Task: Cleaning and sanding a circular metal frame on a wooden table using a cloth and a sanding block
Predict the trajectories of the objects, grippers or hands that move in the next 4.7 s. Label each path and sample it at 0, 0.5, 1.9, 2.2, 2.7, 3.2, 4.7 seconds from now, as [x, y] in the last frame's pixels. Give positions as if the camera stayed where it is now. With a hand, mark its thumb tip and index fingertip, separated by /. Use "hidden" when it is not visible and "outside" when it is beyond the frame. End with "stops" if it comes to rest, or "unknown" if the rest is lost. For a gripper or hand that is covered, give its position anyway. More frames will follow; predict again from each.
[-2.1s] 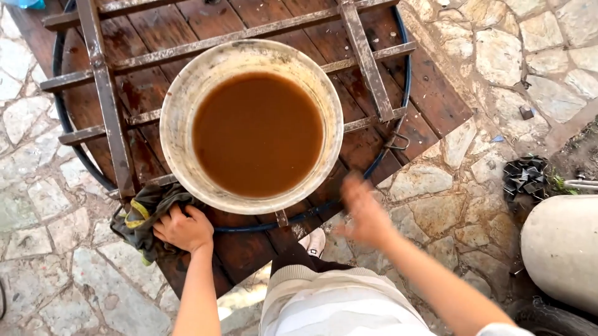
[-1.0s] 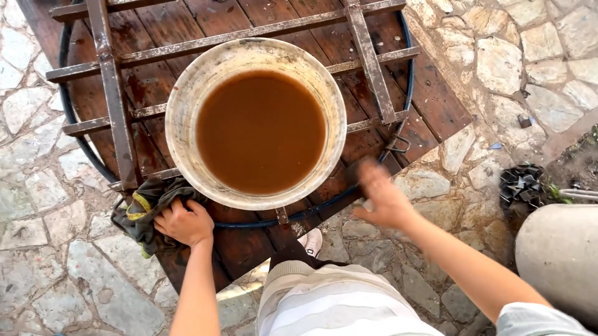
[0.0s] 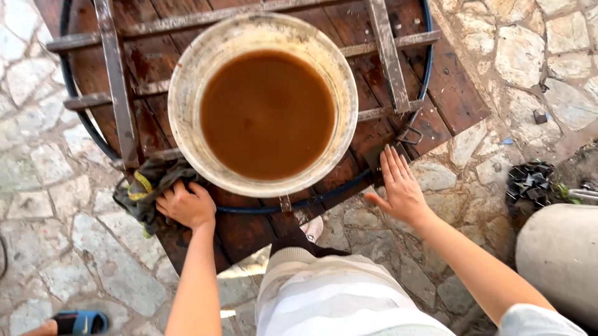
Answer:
dark sandpaper piece: [379, 160] [367, 174] [372, 164] [377, 156] [348, 183] [376, 159] [323, 196]
right hand: [359, 205]/[375, 162] [373, 195]/[362, 172] [363, 185]/[371, 164] [364, 171]/[377, 156] [352, 192]/[354, 177] [363, 178]/[374, 159] [328, 212]/[328, 193]

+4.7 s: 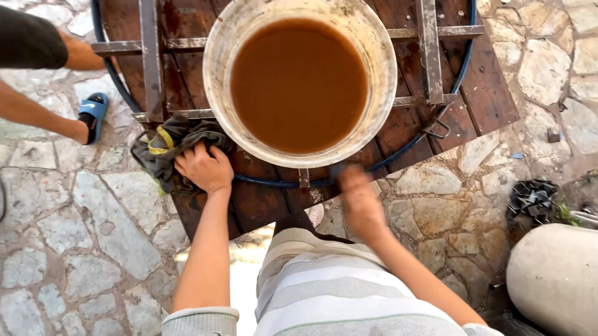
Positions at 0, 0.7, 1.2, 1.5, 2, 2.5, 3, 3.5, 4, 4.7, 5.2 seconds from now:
dark sandpaper piece: [343, 175] [348, 172] [340, 171] [336, 175] [324, 181] [381, 157] [326, 178] [379, 153] [335, 173] [366, 155] [396, 138]
right hand: [345, 191]/[348, 172] [345, 195]/[350, 170] [329, 196]/[336, 167] [319, 201]/[331, 169] [318, 207]/[324, 177] [353, 180]/[372, 154] [323, 199]/[332, 171] [358, 175]/[375, 150] [327, 190]/[342, 164] [349, 177]/[364, 153] [374, 160]/[388, 136]

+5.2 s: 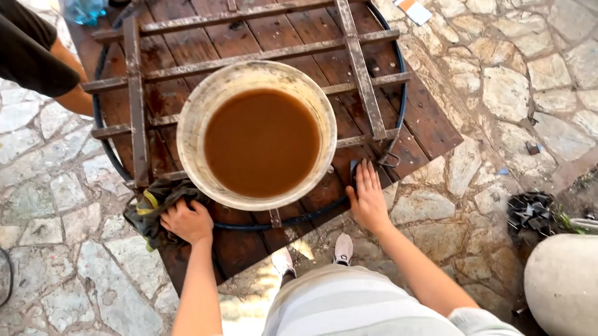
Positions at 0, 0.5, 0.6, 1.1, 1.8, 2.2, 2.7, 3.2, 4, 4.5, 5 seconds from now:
dark sandpaper piece: [358, 172] [342, 182] [359, 170] [359, 176] [345, 185] [335, 189] [342, 188] [352, 173] [331, 191] [361, 177] [338, 188]
right hand: [343, 194]/[351, 172] [332, 196]/[350, 177] [339, 190]/[358, 172] [338, 190]/[358, 171] [328, 204]/[344, 183] [327, 202]/[342, 186] [327, 205]/[343, 185] [333, 192]/[351, 173] [326, 201]/[341, 184] [344, 195]/[356, 178] [326, 202]/[343, 181]

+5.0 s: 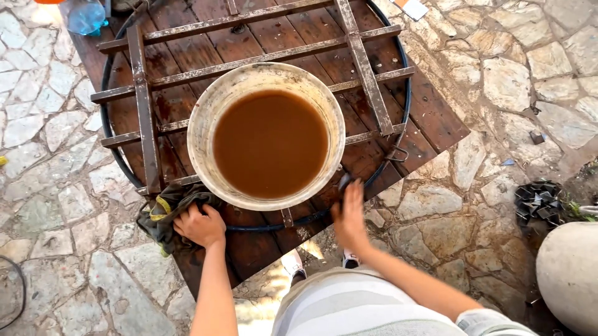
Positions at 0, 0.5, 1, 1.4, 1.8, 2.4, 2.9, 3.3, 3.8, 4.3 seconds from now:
dark sandpaper piece: [348, 186] [360, 173] [358, 174] [366, 165] [362, 169] [338, 187] [306, 209] [329, 195] [330, 195] [346, 182]
right hand: [337, 200]/[352, 178] [341, 192]/[359, 173] [345, 186]/[360, 170] [349, 181]/[365, 166] [342, 183]/[360, 170] [321, 198]/[340, 185] [300, 214]/[315, 197] [317, 205]/[333, 190] [316, 204]/[333, 188] [337, 191]/[349, 176]

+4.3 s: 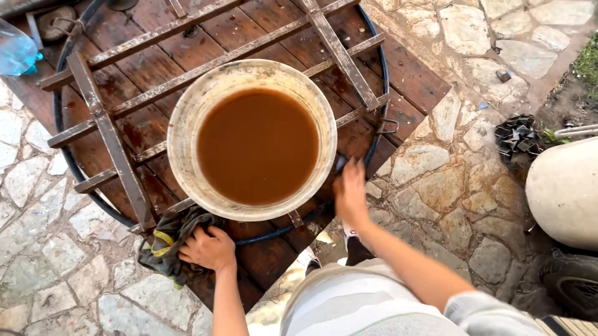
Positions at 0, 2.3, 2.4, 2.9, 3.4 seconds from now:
dark olive cloth with yellow trim: [174, 243] [244, 269] [277, 261] [343, 170] [339, 179]
dark sandpaper piece: [343, 166] [404, 158] [432, 156] [478, 151] [494, 144]
left hand: [206, 230]/[197, 228] [257, 274]/[247, 259] [278, 265]/[277, 250] [372, 166]/[366, 172] [356, 180]/[355, 181]
right hand: [336, 177]/[345, 160] [419, 152]/[404, 168] [455, 143]/[432, 153] [508, 142]/[485, 140] [524, 141]/[501, 139]

